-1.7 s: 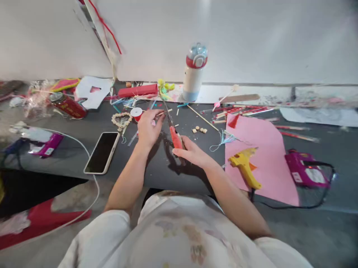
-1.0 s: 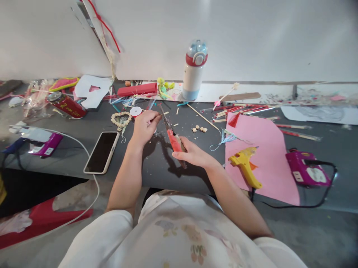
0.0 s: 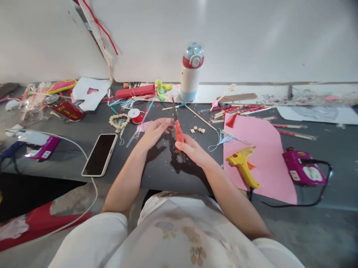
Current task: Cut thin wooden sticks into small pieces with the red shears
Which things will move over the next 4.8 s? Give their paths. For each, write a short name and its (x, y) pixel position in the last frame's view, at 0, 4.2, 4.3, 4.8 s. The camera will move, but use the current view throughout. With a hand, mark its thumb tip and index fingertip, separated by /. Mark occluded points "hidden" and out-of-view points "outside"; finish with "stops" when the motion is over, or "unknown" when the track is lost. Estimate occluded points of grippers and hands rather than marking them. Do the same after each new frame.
red-handled shears: (178, 130) (178, 128) (178, 129) (172, 135)
short thin wooden stick: (168, 108) hidden (170, 108) (163, 114)
left hand: (171, 120)/(174, 124) (184, 132)/(183, 135) (177, 124)/(181, 134) (162, 116)/(162, 113)

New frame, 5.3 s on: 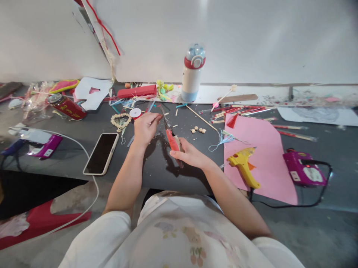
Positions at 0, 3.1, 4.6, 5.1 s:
red-handled shears: (171, 136) (171, 135) hidden (176, 129)
short thin wooden stick: (163, 115) (164, 114) (164, 115) (169, 110)
left hand: (162, 115)/(163, 122) (160, 117)/(162, 117) (162, 114)/(161, 119) (182, 132)/(185, 126)

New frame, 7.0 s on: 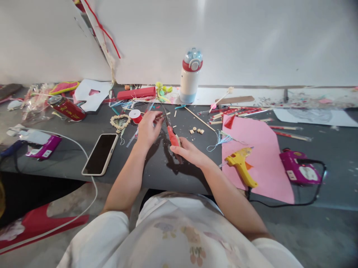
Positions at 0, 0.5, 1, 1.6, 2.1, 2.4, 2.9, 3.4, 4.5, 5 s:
short thin wooden stick: (163, 115) (163, 116) (162, 117) (161, 117) (161, 117) (161, 117) (169, 111) (168, 112) (165, 112) (163, 114)
left hand: (163, 118)/(163, 114) (162, 116)/(162, 120) (161, 116)/(161, 120) (160, 116)/(159, 121) (159, 116)/(156, 124) (160, 115)/(159, 122) (179, 129)/(180, 136) (182, 132)/(182, 133) (159, 109)/(166, 120) (162, 114)/(161, 118)

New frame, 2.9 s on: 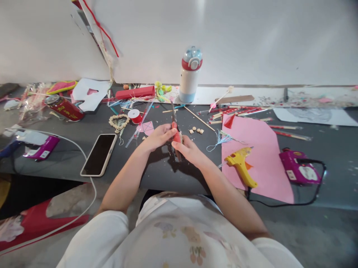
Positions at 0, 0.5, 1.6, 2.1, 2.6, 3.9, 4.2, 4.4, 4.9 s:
red-handled shears: (175, 129) (174, 130) (174, 131) (172, 132) (171, 133) hidden hidden (168, 136) (168, 136)
left hand: (178, 129)/(179, 136) (181, 133)/(181, 133) (159, 109)/(166, 120) (161, 114)/(160, 118) (160, 116)/(161, 119) (159, 116)/(159, 121) (159, 116)/(160, 122) stops

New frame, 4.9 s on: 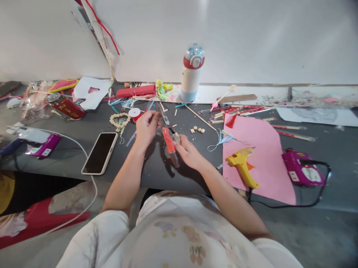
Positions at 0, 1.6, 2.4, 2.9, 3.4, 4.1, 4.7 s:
right hand: (172, 142)/(174, 142) (171, 143)/(176, 151) (171, 141)/(177, 152) (173, 138)/(178, 151) (171, 142)/(172, 143) stops

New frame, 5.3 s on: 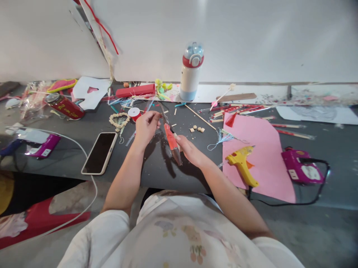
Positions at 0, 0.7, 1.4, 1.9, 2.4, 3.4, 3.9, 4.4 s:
red-handled shears: (169, 132) (172, 133) (175, 129) stops
left hand: (161, 112)/(161, 118) (163, 114)/(162, 121) (183, 131)/(183, 130) (183, 130)/(182, 130) (162, 112)/(160, 107) (158, 115)/(161, 116) (161, 115)/(163, 116) (161, 115)/(163, 118)
right hand: (175, 136)/(175, 146) (172, 141)/(176, 151) (173, 138)/(174, 143) (174, 138)/(174, 142) (177, 134)/(175, 143) (175, 136)/(174, 143) (174, 137)/(173, 144) (184, 129)/(170, 144)

